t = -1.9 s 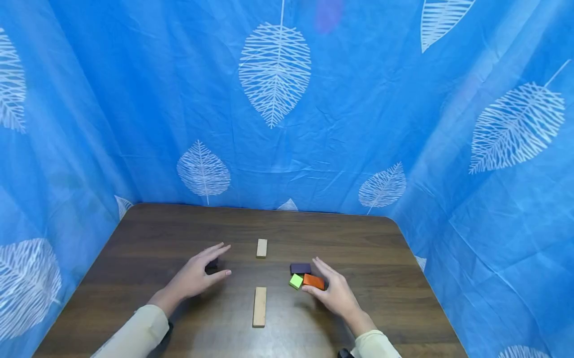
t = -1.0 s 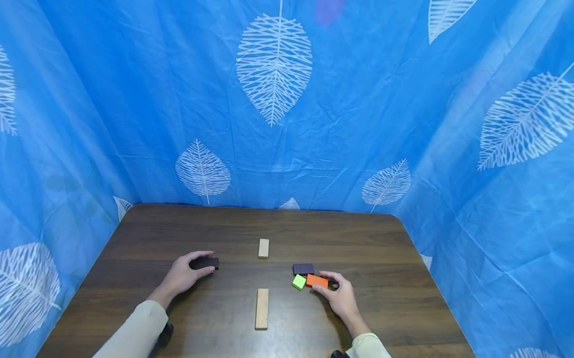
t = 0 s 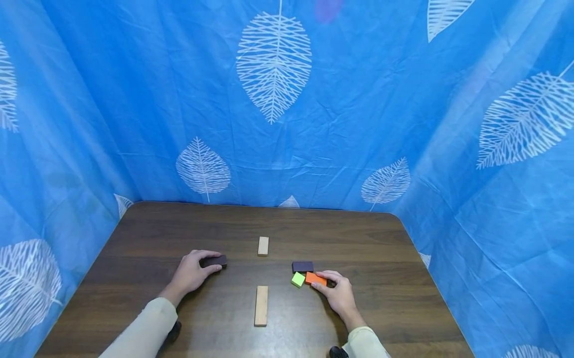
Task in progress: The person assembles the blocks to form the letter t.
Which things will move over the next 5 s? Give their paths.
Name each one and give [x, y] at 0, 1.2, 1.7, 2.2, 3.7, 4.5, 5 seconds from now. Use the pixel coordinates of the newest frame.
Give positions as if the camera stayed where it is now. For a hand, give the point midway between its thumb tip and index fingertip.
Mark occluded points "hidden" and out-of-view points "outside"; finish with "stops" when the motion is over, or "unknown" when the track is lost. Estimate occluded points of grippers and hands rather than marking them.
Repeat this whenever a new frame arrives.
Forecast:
dark purple rectangular block: [214, 262] [252, 279] stops
dark purple rectangular block: [302, 266] [302, 266] [302, 266] [302, 266] [302, 266] [285, 264] [272, 278]
left hand: [222, 261] [261, 280] stops
right hand: [316, 280] [316, 280] [316, 280] [322, 259] [301, 269] [283, 266] [271, 280]

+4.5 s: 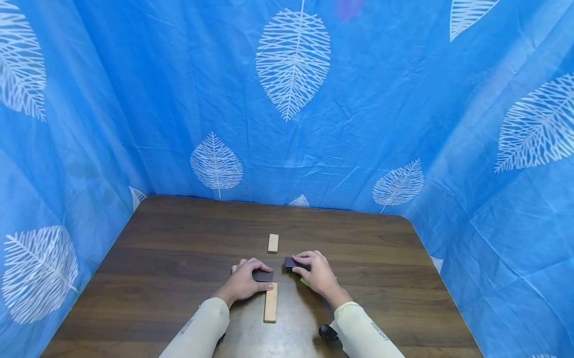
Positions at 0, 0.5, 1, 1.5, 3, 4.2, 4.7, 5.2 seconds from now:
dark purple rectangular block: [296, 263] [283, 276] stops
short light wooden block: [274, 243] [274, 243] [274, 243] [274, 243] [274, 243] [273, 261] stops
left hand: [275, 280] [275, 281] [275, 281] [276, 281] [275, 242] [274, 260] [270, 265] [263, 273]
right hand: [295, 264] [282, 278] [276, 283] stops

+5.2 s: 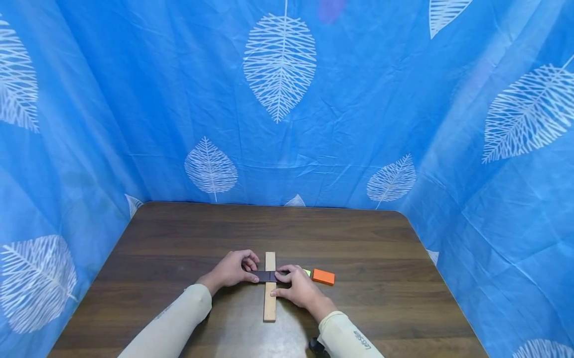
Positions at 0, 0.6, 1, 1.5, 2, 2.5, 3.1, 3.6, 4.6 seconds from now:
lime green square block: [307, 273] [307, 273] [307, 273] [307, 273] [297, 287] [278, 323] [270, 329] stops
left hand: [260, 273] [273, 278] stops
right hand: [274, 285] [274, 284] [285, 278] [304, 281] [297, 290] [276, 330] [270, 339] [271, 339] [322, 279]

